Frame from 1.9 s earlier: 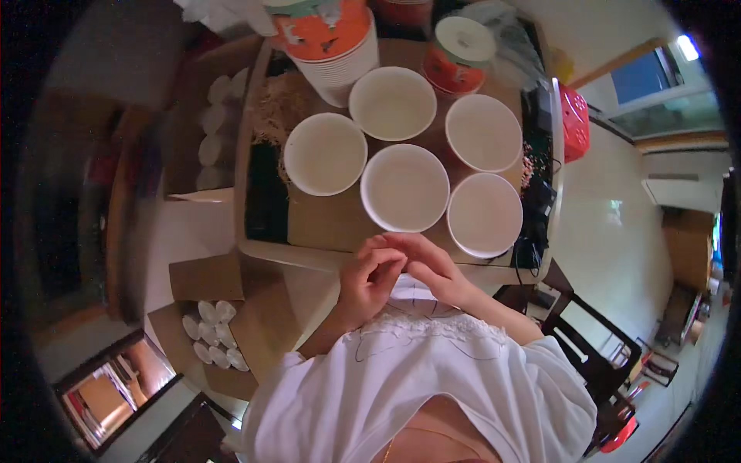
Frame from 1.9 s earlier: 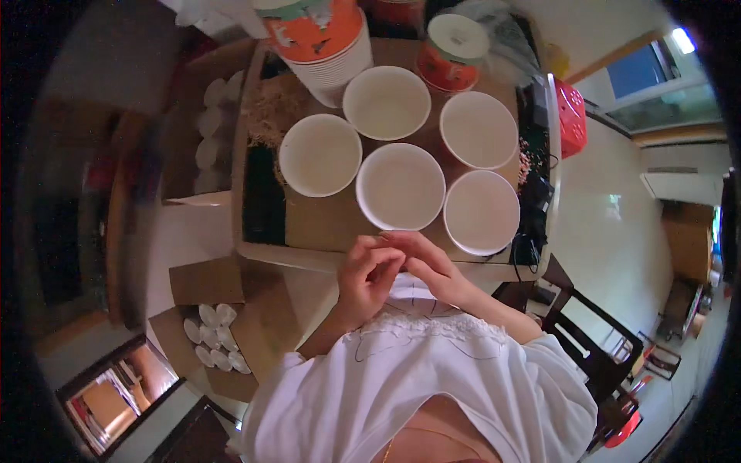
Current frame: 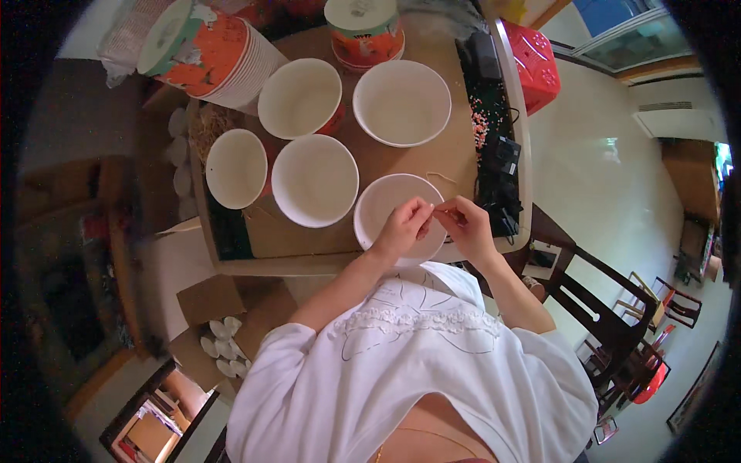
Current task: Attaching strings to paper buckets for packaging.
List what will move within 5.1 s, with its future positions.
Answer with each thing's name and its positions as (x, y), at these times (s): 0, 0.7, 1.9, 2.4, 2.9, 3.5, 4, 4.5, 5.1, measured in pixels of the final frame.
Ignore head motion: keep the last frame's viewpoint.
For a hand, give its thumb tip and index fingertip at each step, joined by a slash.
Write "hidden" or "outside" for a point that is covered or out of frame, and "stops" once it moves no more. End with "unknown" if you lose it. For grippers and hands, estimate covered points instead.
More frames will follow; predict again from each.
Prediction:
thin tan string: (438, 205) (438, 188) (419, 218) (418, 210) (415, 203) (424, 205) (420, 203) stops
left hand: (430, 204)/(429, 220) (428, 207)/(426, 201) (416, 204)/(416, 208) (418, 229)/(425, 219) (418, 218)/(419, 211) (411, 206)/(417, 210) stops
right hand: (440, 217)/(442, 214) (445, 198)/(447, 197) (435, 201)/(433, 196) (426, 198)/(425, 198) (423, 201)/(422, 200) (429, 214)/(427, 203) (430, 213)/(424, 201) (426, 209)/(428, 206) (425, 210)/(427, 205)

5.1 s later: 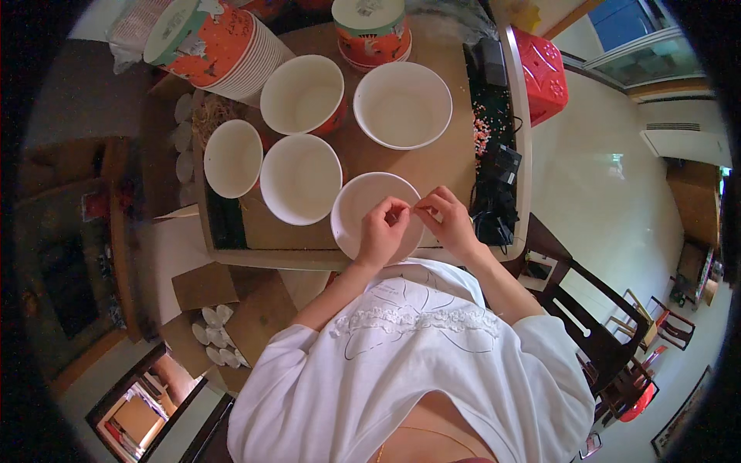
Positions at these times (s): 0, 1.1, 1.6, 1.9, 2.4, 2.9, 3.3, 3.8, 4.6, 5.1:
orange paper bucket with white interior: (377, 216) (377, 217) (378, 216) (376, 217) (377, 216) (377, 220) (377, 220) (377, 220) (379, 222) (392, 228)
thin tan string: (411, 208) (412, 209) (412, 209) (414, 209) (407, 212) (409, 212) (406, 216) (413, 224) (427, 236) (415, 228)
left hand: (406, 211)/(406, 211) (405, 214)/(408, 207) (405, 214)/(408, 209) (406, 212)/(406, 210) (405, 212)/(406, 208) (402, 215)/(401, 215) (398, 213)/(399, 215) (407, 232)/(404, 230) (424, 259)/(421, 262) (402, 240)/(404, 243)

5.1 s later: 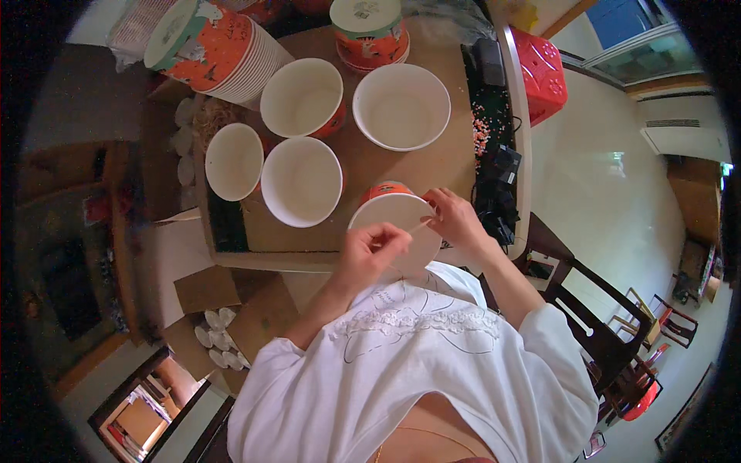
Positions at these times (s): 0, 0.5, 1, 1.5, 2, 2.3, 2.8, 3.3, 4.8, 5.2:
orange paper bucket with white interior: (394, 229) (402, 214) (401, 216) (402, 216) (395, 221) (399, 209) (400, 190) stops
thin tan string: (417, 228) (380, 209) (377, 200) (354, 186) (368, 215) (365, 207) (380, 200) (386, 198) (394, 204) (395, 204)
left hand: (404, 240)/(405, 243) (381, 245)/(384, 249) (360, 218)/(368, 223) (341, 196)/(351, 200) (365, 258)/(368, 251) (403, 259)/(415, 240) (421, 244)/(430, 232) (435, 256)/(443, 235) (426, 234)/(420, 248) (431, 237)/(426, 248)
right hand: (426, 216)/(425, 202) (416, 180)/(410, 166) (418, 280)/(411, 275) (449, 273)/(446, 285) (476, 223)/(470, 218) (450, 278)/(451, 266) (441, 263)/(441, 221) (459, 230)/(451, 203) (435, 247)/(438, 247) (435, 247)/(438, 246)

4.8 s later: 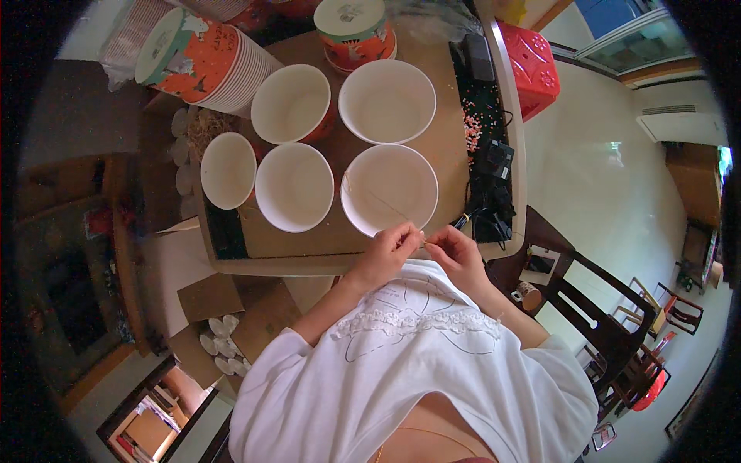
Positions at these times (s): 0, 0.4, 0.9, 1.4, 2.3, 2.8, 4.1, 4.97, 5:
thin tan string: (386, 205) (386, 205) (386, 205) (377, 196) (377, 197) (379, 202) (422, 219) (422, 210) (422, 210)
left hand: (419, 233)/(413, 248) (423, 237)/(419, 247) (421, 240)/(417, 240) (420, 215)/(423, 209) (423, 218)/(426, 213) (422, 215)/(424, 209) (422, 236)/(419, 221) (414, 214)/(418, 215) (414, 217)/(419, 218)
right hand: (429, 247)/(432, 247) (428, 246)/(431, 245) (429, 242)/(430, 242) (437, 219)/(435, 220) (434, 217)/(433, 219) (434, 217)/(433, 218) (431, 206)/(431, 202) (434, 201)/(430, 198) (434, 200)/(430, 197)

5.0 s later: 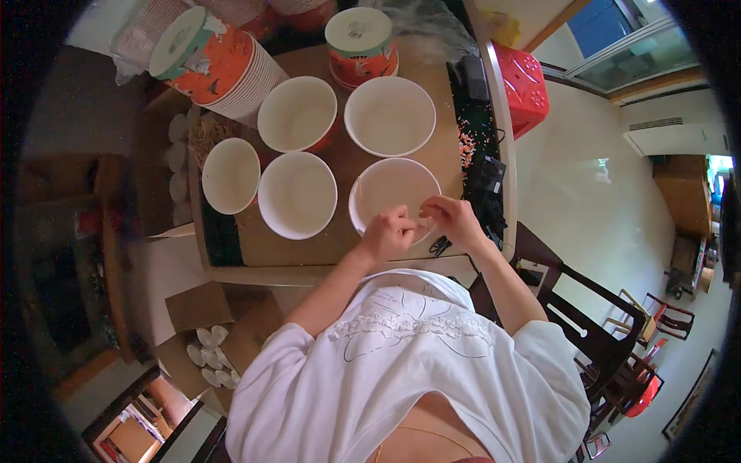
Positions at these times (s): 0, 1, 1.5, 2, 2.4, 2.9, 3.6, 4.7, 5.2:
left hand: (411, 227)/(416, 229) (427, 230)/(419, 226) (417, 217)/(421, 225) (419, 220)/(422, 221) (420, 218)/(424, 220) (419, 219)/(420, 220) (419, 220)/(419, 218) (404, 212)/(403, 216) (416, 231)/(413, 229)
right hand: (431, 212)/(426, 209) (427, 221)/(424, 214) (429, 227)/(431, 219) (431, 229)/(428, 218) (430, 225)/(435, 222) (428, 227)/(433, 221) (427, 229)/(433, 225) (423, 230)/(428, 225) (432, 233)/(434, 229)

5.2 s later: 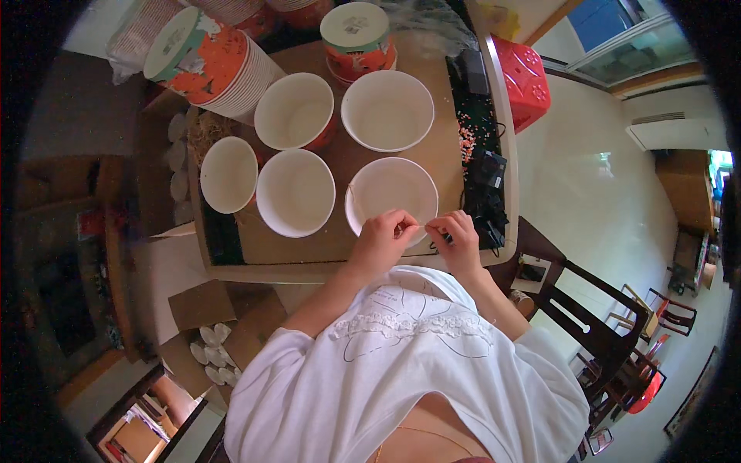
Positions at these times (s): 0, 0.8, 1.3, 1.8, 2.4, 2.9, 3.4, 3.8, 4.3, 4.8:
orange paper bucket with white interior: (391, 203) (402, 228) (415, 238) (414, 239) (400, 87) (381, 20) (364, 10) (350, 17) (354, 33) (394, 36)
thin tan string: (421, 227) (441, 217) (440, 197) hidden hidden outside outside outside outside hidden
left hand: (416, 228)/(413, 226) (404, 226)/(403, 203) (380, 200)/(384, 206) (379, 211)/(381, 213) (317, 53)/(332, 53) outside outside outside outside (354, 2)/outside
right hand: (432, 230)/(435, 226) (444, 222)/(445, 213) (452, 196)/(450, 201) (442, 213)/(439, 220) (485, 42)/(472, 49) outside (440, 6)/outside (429, 25)/(429, 4) outside (448, 34)/outside

